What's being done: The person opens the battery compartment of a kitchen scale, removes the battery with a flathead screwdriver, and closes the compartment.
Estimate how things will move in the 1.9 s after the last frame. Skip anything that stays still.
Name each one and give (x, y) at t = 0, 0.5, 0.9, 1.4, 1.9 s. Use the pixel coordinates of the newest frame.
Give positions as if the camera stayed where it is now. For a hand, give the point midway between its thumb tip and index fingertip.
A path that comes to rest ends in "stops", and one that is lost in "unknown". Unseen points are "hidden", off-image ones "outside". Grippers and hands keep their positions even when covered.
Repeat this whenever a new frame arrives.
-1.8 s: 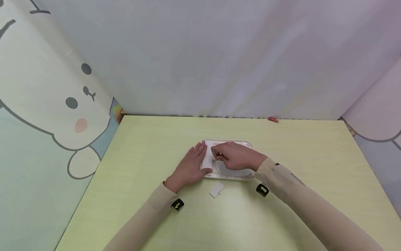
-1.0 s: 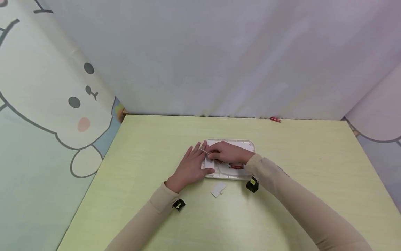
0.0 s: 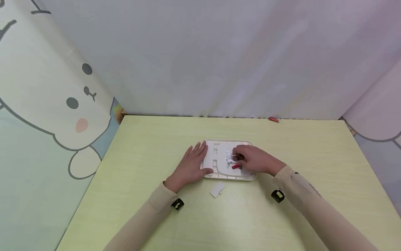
black-handled flathead screwdriver: (239, 156) (263, 151) (274, 146) (283, 141) (285, 144)
red battery: (236, 167) (256, 156) (267, 148) stops
right hand: (238, 163) (260, 157) (273, 151) (285, 143) (284, 145)

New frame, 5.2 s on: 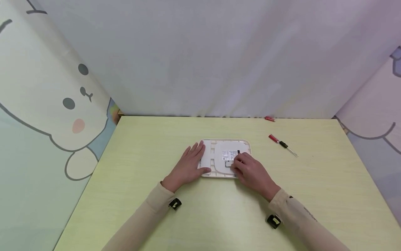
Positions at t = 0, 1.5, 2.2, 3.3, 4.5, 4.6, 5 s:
right hand: (234, 171) (233, 171) (233, 170) (237, 169) (249, 144) stops

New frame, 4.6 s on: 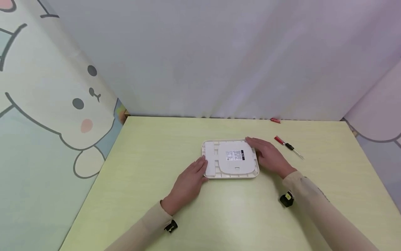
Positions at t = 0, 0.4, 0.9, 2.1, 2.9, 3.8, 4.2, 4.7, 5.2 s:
white kitchen scale: (231, 159) (230, 160) (230, 161) (231, 145) (227, 162) stops
left hand: (207, 172) (207, 173) (205, 172) (207, 171) (205, 190) stops
right hand: (253, 146) (254, 148) (256, 150) (257, 129) (243, 139) stops

